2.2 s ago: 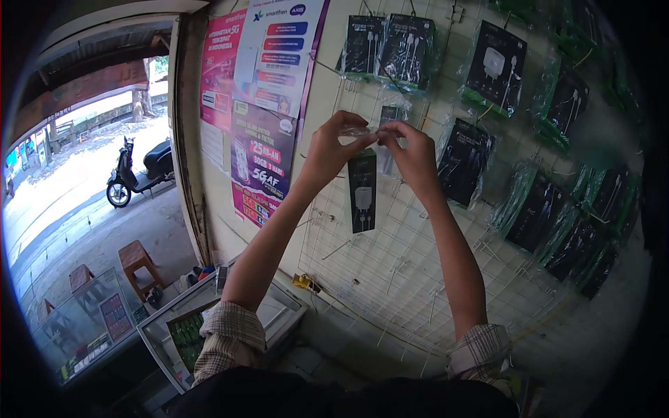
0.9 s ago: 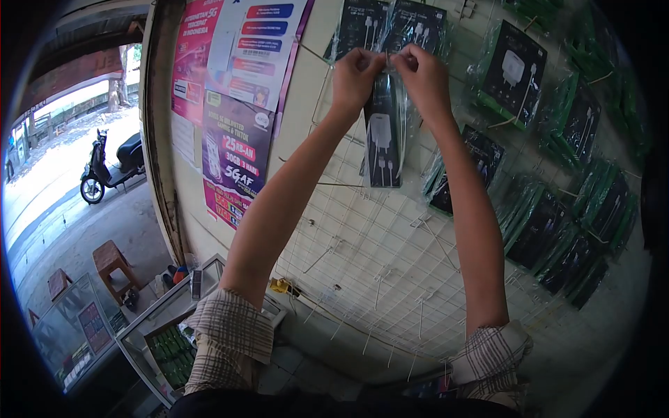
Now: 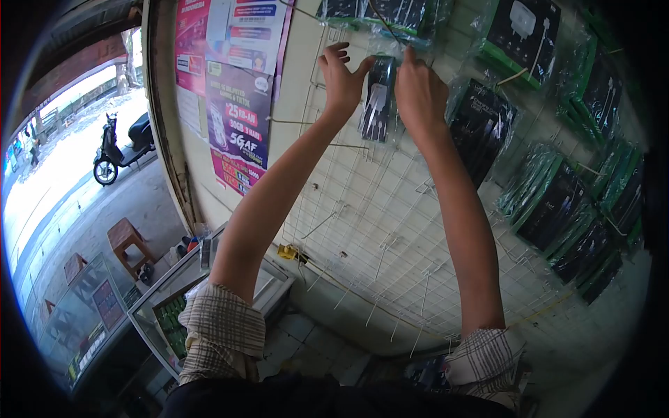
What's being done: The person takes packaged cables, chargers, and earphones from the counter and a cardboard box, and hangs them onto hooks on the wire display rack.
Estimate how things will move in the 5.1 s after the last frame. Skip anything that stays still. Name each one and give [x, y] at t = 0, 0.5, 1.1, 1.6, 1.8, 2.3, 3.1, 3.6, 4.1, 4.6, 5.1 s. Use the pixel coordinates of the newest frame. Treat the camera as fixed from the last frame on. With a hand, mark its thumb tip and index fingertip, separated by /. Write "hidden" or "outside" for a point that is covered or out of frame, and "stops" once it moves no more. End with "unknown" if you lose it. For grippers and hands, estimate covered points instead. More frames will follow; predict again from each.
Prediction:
narrow black-green charger box in plastic wrap: hidden [213, 299] [213, 299] [211, 297] [211, 301] [215, 297] [335, 315] [326, 326] [298, 314] [299, 259] [357, 80]
left hand: [374, 60]/[343, 46] [242, 378]/[240, 375] [211, 353]/[208, 349] [203, 311]/[197, 311] [201, 311]/[192, 314] [211, 307]/[196, 297] [325, 310]/[275, 284] [326, 296]/[308, 268] [289, 280]/[283, 254] [287, 190]/[282, 174] outside/[355, 5]
right hand: [405, 72]/[411, 56] [320, 375]/[322, 373] [265, 319]/[266, 317] [223, 284]/[225, 278] [226, 292]/[226, 288] [244, 299]/[244, 291] [345, 293]/[344, 285] [351, 291]/[361, 273] [316, 276]/[321, 271] [326, 188]/[333, 181] outside/[380, 5]

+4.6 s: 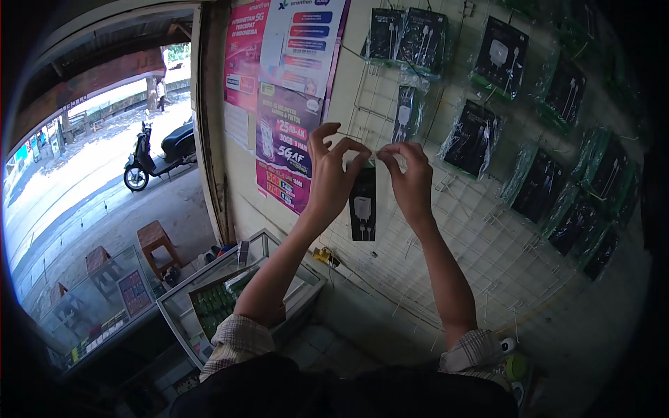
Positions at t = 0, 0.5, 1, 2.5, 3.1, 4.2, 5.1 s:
narrow black-green charger box in plastic wrap: [363, 204] [393, 103] [395, 98] [402, 116] stops
narrow black-green charger box in plastic wrap: [250, 287] [250, 287] [250, 287] [250, 287] [258, 296] [327, 242] [387, 250]
left hand: [361, 156]/[358, 148] [394, 49]/[391, 53] [392, 47]/[395, 51] [241, 230]/[240, 226] [248, 304]/[235, 305] [323, 239]/[307, 214] [394, 214]/[387, 204]
right hand: [382, 156]/[386, 152] [404, 50]/[407, 53] [401, 43]/[407, 47] [315, 238]/[312, 233] [269, 285]/[273, 278] [333, 226]/[336, 218] [415, 211]/[417, 207]

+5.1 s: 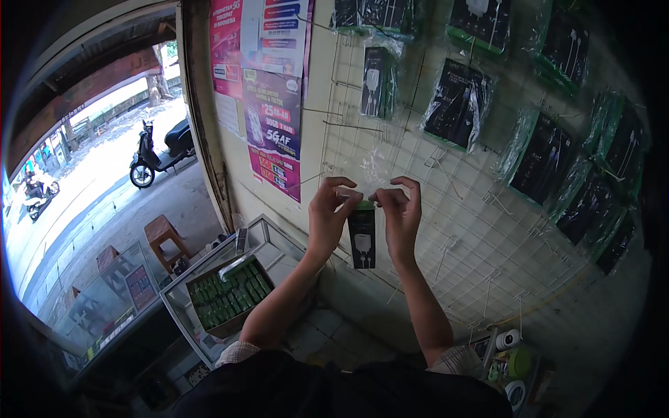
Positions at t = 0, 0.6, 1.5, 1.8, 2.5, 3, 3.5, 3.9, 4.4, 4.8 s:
narrow black-green charger box in plastic wrap: [363, 235] [317, 184] [293, 63] [301, 61] [326, 68] [334, 71] stops
left hand: [358, 196]/[349, 184] [309, 143]/[311, 129] [288, 14]/[289, 16] [293, 16]/[299, 21] [329, 35]/[326, 36] [330, 50]/[323, 38] [200, 247]/[202, 244] [227, 319]/[226, 318] [221, 276]/[215, 275] [215, 275]/[214, 270]
right hand: [381, 191]/[385, 186] [333, 143]/[337, 133] [303, 12]/[308, 16] [307, 14]/[313, 18] [339, 40]/[335, 34] [345, 49]/[344, 46] [274, 279]/[272, 277] [286, 298]/[283, 286] [237, 270]/[228, 259] [234, 271]/[229, 264]

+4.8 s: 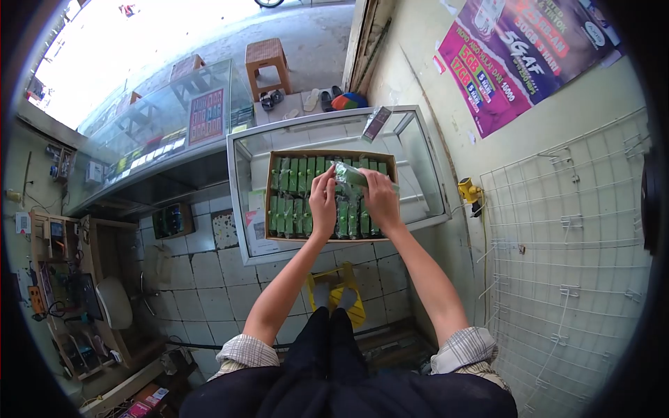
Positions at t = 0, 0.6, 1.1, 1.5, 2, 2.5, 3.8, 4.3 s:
narrow black-green charger box in plastic wrap: [355, 178] [543, 285] [583, 357] [591, 315] [564, 356] [575, 330] [607, 280] [643, 172]
left hand: [332, 179]/[334, 168] [533, 275]/[542, 225] [590, 341]/[609, 291] [591, 295]/[572, 287] unknown
right hand: [365, 185]/[363, 171] [537, 289]/[546, 243] unknown

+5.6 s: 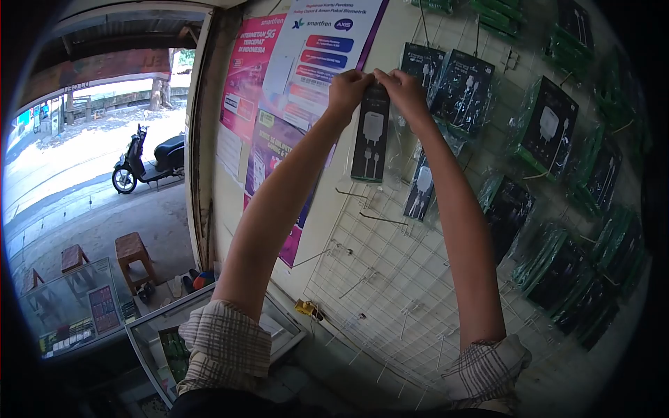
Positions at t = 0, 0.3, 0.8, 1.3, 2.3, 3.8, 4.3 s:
narrow black-green charger box in plastic wrap: [371, 134] [367, 138] [372, 152] [377, 148] [370, 148] stops
wide black-green cable box in plastic wrap: hidden hidden hidden hidden hidden [250, 334] [315, 338]
left hand: [372, 74]/[368, 84] [368, 79]/[364, 89] [379, 124]/[372, 107] [375, 149]/[375, 121] outside [258, 359]/[250, 337] [303, 352]/[290, 337]
right hand: [377, 74]/[384, 84] [370, 81]/[374, 88] [389, 108]/[392, 110] [394, 128]/[391, 113] outside [260, 342]/[266, 339] [330, 365]/[339, 361]

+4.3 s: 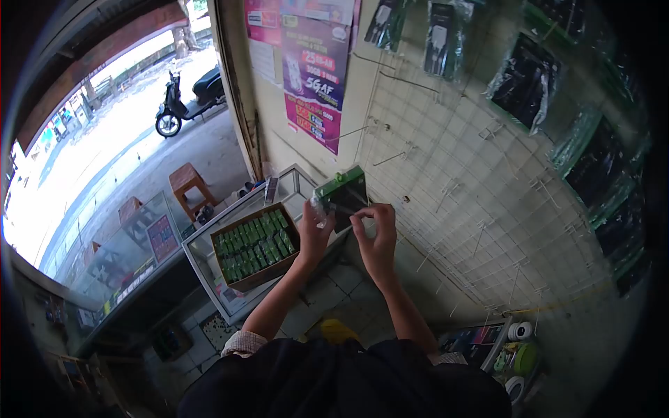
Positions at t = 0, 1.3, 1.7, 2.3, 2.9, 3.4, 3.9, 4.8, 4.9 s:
wide black-green cable box in plastic wrap: [343, 199] [563, 332] [571, 318] [572, 278] stops
left hand: [332, 215]/[318, 199] [562, 333]/[584, 320] [572, 317]/[590, 302] [564, 282]/[585, 270] [503, 312]/[518, 304] [275, 342]/[278, 335] [274, 296]/[275, 291] [302, 239]/[293, 220] [305, 234]/[296, 212]
right hand: [352, 220]/[361, 216] [578, 339]/[588, 335] [587, 322]/[596, 318] [578, 285]/[592, 280] [503, 329]/[505, 325] [395, 359]/[394, 358] [307, 260]/[306, 255] [297, 223]/[303, 219] [300, 216]/[306, 212]

